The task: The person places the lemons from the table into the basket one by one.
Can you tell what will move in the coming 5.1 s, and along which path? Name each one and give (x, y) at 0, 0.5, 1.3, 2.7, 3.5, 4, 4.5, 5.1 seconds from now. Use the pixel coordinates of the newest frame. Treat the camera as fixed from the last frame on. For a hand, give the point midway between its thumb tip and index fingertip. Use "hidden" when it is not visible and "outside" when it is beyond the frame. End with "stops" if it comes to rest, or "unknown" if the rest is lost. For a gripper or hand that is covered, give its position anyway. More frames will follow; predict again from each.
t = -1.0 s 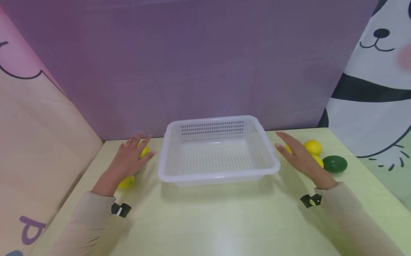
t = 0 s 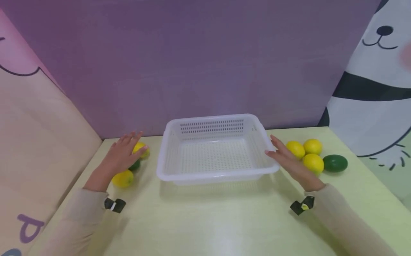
left hand: (146, 139) (142, 136) (141, 135) (148, 144) (149, 146) stops
right hand: (269, 142) (265, 147) (265, 150) stops

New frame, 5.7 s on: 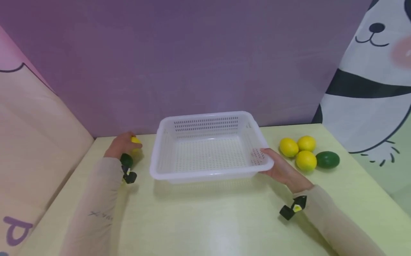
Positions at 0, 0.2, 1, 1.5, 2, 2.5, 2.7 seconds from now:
yellow lemon: (134, 144) (134, 142) (136, 135) (140, 129) (146, 124) (153, 122) (157, 121)
left hand: (139, 142) (139, 140) (142, 133) (145, 128) (152, 123) (160, 121) (164, 121)

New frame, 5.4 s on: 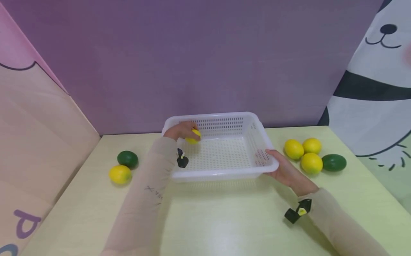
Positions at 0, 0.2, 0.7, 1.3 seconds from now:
yellow lemon: (193, 136) (194, 138) (194, 142) (194, 145)
left hand: (200, 136) (202, 138) (202, 142) (202, 144)

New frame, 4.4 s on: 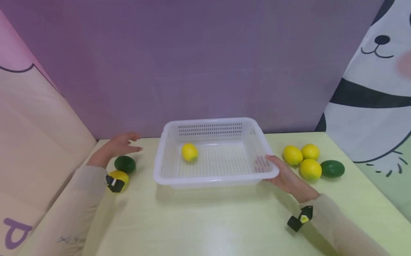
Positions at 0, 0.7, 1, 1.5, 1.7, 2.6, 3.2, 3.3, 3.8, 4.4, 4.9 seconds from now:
dark green lemon: (125, 164) (125, 164) (126, 165) (127, 165) (127, 165) (128, 164) (127, 158) (126, 157) (124, 152) (128, 145) (136, 140)
left hand: (143, 144) (136, 156) (135, 160) (134, 164) (134, 164) (135, 164) (134, 158) (133, 156) (131, 150) (135, 143) (144, 138)

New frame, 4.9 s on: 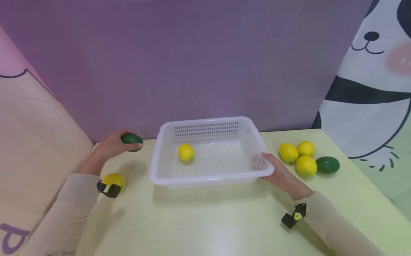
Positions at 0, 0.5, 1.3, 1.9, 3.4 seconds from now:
dark green lemon: (132, 142) (136, 141) (148, 136) (163, 131) (191, 125)
left hand: (140, 140) (145, 139) (156, 134) (171, 129) (198, 125)

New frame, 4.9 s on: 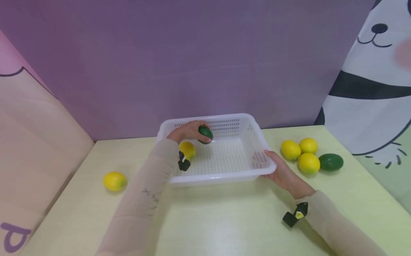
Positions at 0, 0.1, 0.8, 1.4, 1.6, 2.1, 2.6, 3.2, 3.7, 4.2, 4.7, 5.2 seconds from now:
dark green lemon: (205, 134) (204, 136) (204, 143) (203, 146) stops
left hand: (212, 136) (211, 138) (211, 146) (210, 149) (210, 148) (208, 145) (205, 141) (198, 131) (184, 125) (167, 129) (151, 136) (141, 144)

